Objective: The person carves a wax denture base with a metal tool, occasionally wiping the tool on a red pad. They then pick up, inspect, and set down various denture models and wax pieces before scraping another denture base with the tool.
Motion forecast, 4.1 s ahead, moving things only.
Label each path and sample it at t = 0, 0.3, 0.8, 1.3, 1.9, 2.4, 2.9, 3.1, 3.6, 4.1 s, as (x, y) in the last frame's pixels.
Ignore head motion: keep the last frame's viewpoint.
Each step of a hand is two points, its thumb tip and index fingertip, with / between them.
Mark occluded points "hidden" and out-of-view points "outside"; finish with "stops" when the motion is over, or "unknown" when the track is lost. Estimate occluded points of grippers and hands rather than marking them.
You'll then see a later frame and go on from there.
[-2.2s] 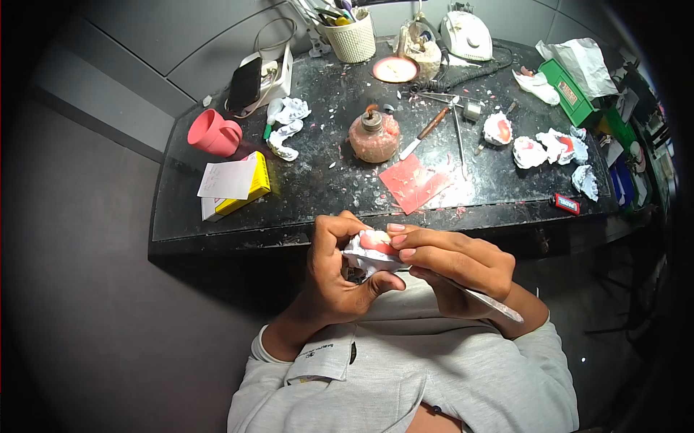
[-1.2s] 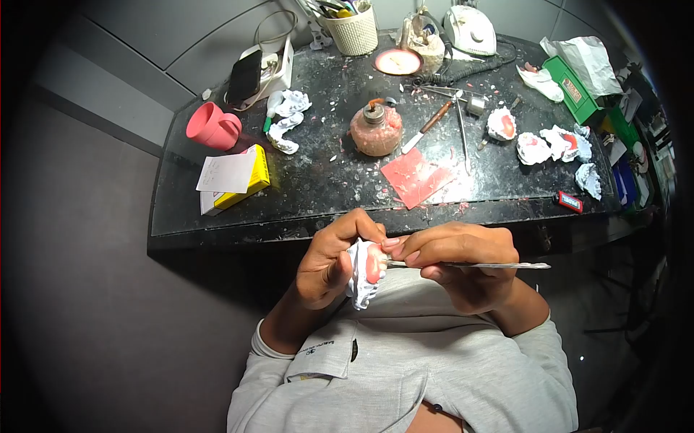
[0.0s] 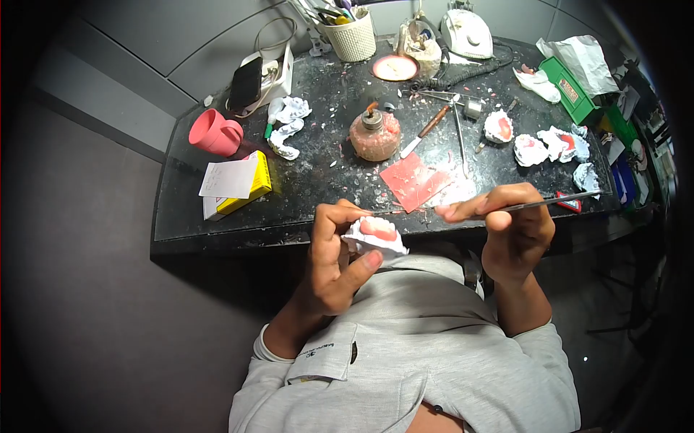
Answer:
white dental cast with pink wax denture: (375, 237) (380, 234) (375, 240) (376, 240) (375, 244) (376, 244) (366, 255) stops
metal scalpel carving tool: (526, 206) (482, 271) (455, 295) (456, 295) (461, 284) (465, 279) (465, 254) (462, 255) (463, 253) (461, 248)
left hand: (379, 254)/(364, 212) (397, 254)/(361, 221) (400, 251)/(361, 226) (395, 248)/(362, 230) (394, 257)/(358, 228) (391, 261)/(356, 226) (405, 268)/(360, 234) (401, 266)/(357, 235) (402, 269)/(358, 238) (401, 276)/(357, 241)
right hand: (483, 217)/(486, 181) (430, 252)/(431, 228) (407, 266)/(405, 242) (407, 261)/(407, 241) (418, 253)/(410, 243) (419, 254)/(413, 243) (415, 255)/(409, 242) (411, 255)/(405, 243) (412, 255)/(405, 245) (413, 257)/(405, 250)

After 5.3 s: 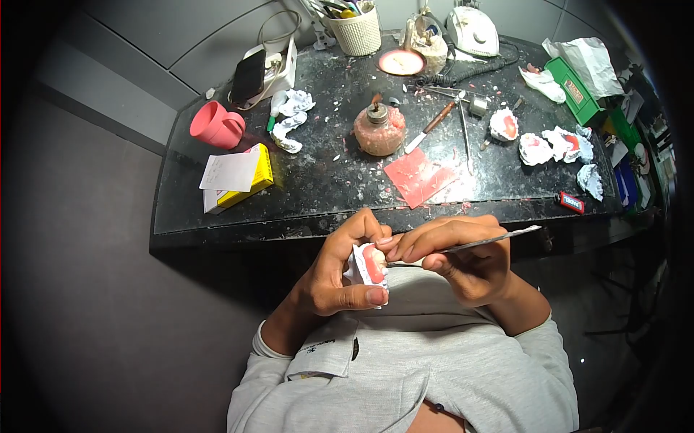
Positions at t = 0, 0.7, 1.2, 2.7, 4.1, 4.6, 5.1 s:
white dental cast with pink wax denture: (370, 270) (370, 260) (373, 242) (366, 258) (358, 278) (373, 229) (372, 242)
metal scalpel carving tool: (464, 246) (476, 225) (482, 266) (461, 291) (458, 274) (514, 234) (460, 294)
left hand: (385, 297)/(374, 242) (383, 286)/(373, 243) (404, 252)/(363, 225) (396, 280)/(365, 239) (348, 294)/(375, 258) (387, 246)/(357, 221) (398, 254)/(362, 235)
right hand: (417, 261)/(409, 254) (451, 236)/(432, 230) (437, 256)/(439, 238) (413, 271)/(407, 262) (407, 280)/(404, 273) (474, 248)/(472, 229) (408, 264)/(405, 244)

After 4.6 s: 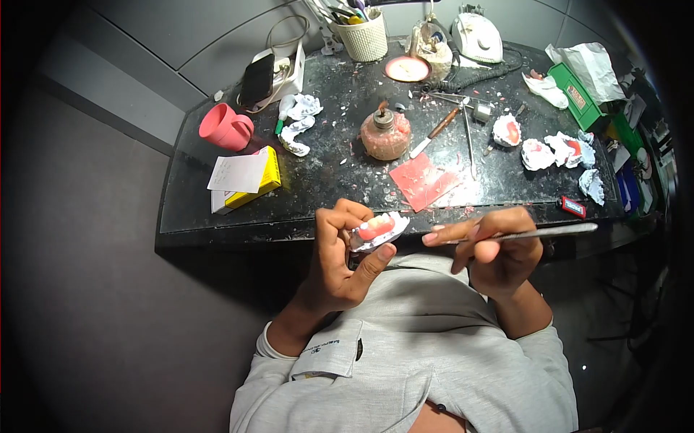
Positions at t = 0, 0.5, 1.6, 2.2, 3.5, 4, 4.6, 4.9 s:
white dental cast with pink wax denture: (378, 231) (377, 243) (377, 248) (377, 248) (377, 255) (376, 259) (377, 267) (376, 265)
metal scalpel carving tool: (514, 236) (461, 293) (462, 292) (465, 291) (476, 255) (475, 252) (474, 242) (475, 231)
left hand: (392, 247)/(363, 222) (402, 256)/(367, 236) (403, 263)/(369, 238) (400, 266)/(367, 238) (387, 278)/(368, 235) (387, 281)/(368, 238) (377, 283)/(374, 240) (370, 281)/(370, 244)
right hand: (475, 249)/(474, 231) (411, 265)/(409, 244) (417, 258)/(409, 247) (417, 257)/(412, 245) (424, 253)/(421, 243) (423, 256)/(418, 248) (428, 258)/(422, 254) (449, 240)/(433, 240)

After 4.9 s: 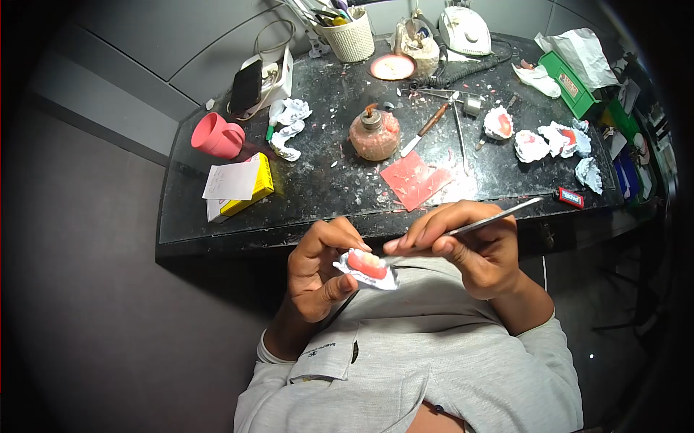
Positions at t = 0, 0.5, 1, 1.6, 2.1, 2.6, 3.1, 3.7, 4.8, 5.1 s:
white dental cast with pink wax denture: (367, 268) (374, 249) (375, 250) (378, 248) (377, 260) (334, 234) (325, 215) (354, 249) (347, 255) (347, 255)
metal scalpel carving tool: (464, 229) (467, 262) (469, 257) (487, 242) (507, 222) (494, 212) (512, 197) (458, 289) (464, 269) (469, 264)
left hand: (360, 285)/(360, 247) (389, 270)/(359, 247) (390, 272)/(360, 249) (388, 278)/(359, 242) (353, 264)/(366, 231) (289, 195)/(355, 210) (283, 189)/(341, 194) (317, 252)/(376, 221) (311, 242)/(380, 233) (328, 238)/(376, 235)
right hand: (437, 240)/(422, 241) (414, 254)/(410, 238) (415, 257)/(409, 243) (452, 262)/(441, 240) (461, 238)/(463, 217) (463, 222)/(457, 209) (484, 207)/(478, 205) (407, 277)/(399, 268) (414, 260)/(410, 250) (423, 254)/(416, 243)

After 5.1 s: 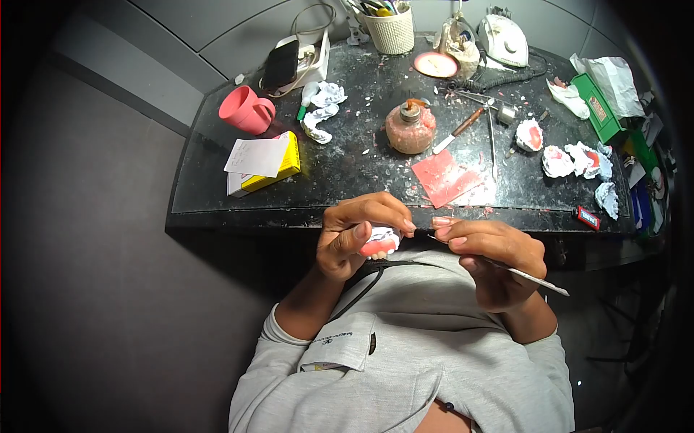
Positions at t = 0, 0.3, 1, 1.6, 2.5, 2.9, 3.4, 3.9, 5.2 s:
white dental cast with pink wax denture: (378, 242) (374, 239) (385, 212) (399, 222) (396, 219) (399, 228) (402, 240) stops
metal scalpel carving tool: (499, 265) (521, 256) (544, 223) (535, 252) (507, 195) (518, 259) (493, 275) stops
left hand: (364, 223)/(409, 226) (355, 218)/(404, 225) (376, 221)/(391, 176) (417, 234)/(397, 206) (414, 234)/(392, 203) (418, 243)/(394, 210) (420, 247)/(400, 219) stops
right hand: (455, 250)/(452, 239) (483, 251)/(476, 237) (530, 216)/(513, 203) (495, 234)/(491, 220) (488, 195)/(474, 194) (470, 242)/(470, 226) (445, 255)/(441, 237) (445, 260)/(442, 242) (443, 254)/(442, 238)

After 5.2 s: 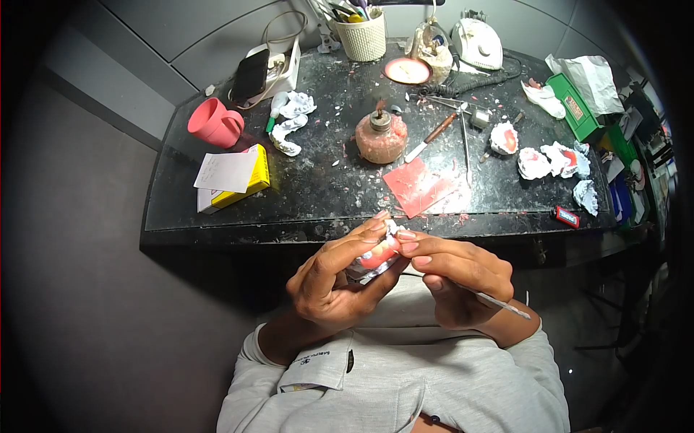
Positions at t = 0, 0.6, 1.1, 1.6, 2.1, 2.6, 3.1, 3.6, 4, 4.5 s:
white dental cast with pink wax denture: (375, 257) (375, 245) (371, 240) (372, 258) (370, 265) (365, 273) (364, 285) stops
metal scalpel carving tool: (468, 289) (512, 252) (512, 259) (470, 272) (463, 277) (476, 262) (459, 269) (455, 267) (456, 273) (458, 290)
left hand: (395, 263)/(372, 234) (394, 263)/(370, 227) (375, 249)/(369, 217) (404, 261)/(375, 238) (393, 259)/(370, 244) (379, 297)/(379, 236) (364, 312)/(386, 214) (361, 309)/(384, 215) (361, 308)/(384, 215) (358, 304)/(380, 211)
right hand: (418, 269)/(417, 253) (489, 275)/(468, 234) (477, 267)/(469, 240) (423, 265)/(420, 251) (413, 271)/(410, 258) (431, 269)/(431, 249) (416, 278)/(411, 270) (418, 273)/(408, 275) (418, 272)/(406, 274) (404, 290)/(403, 282)

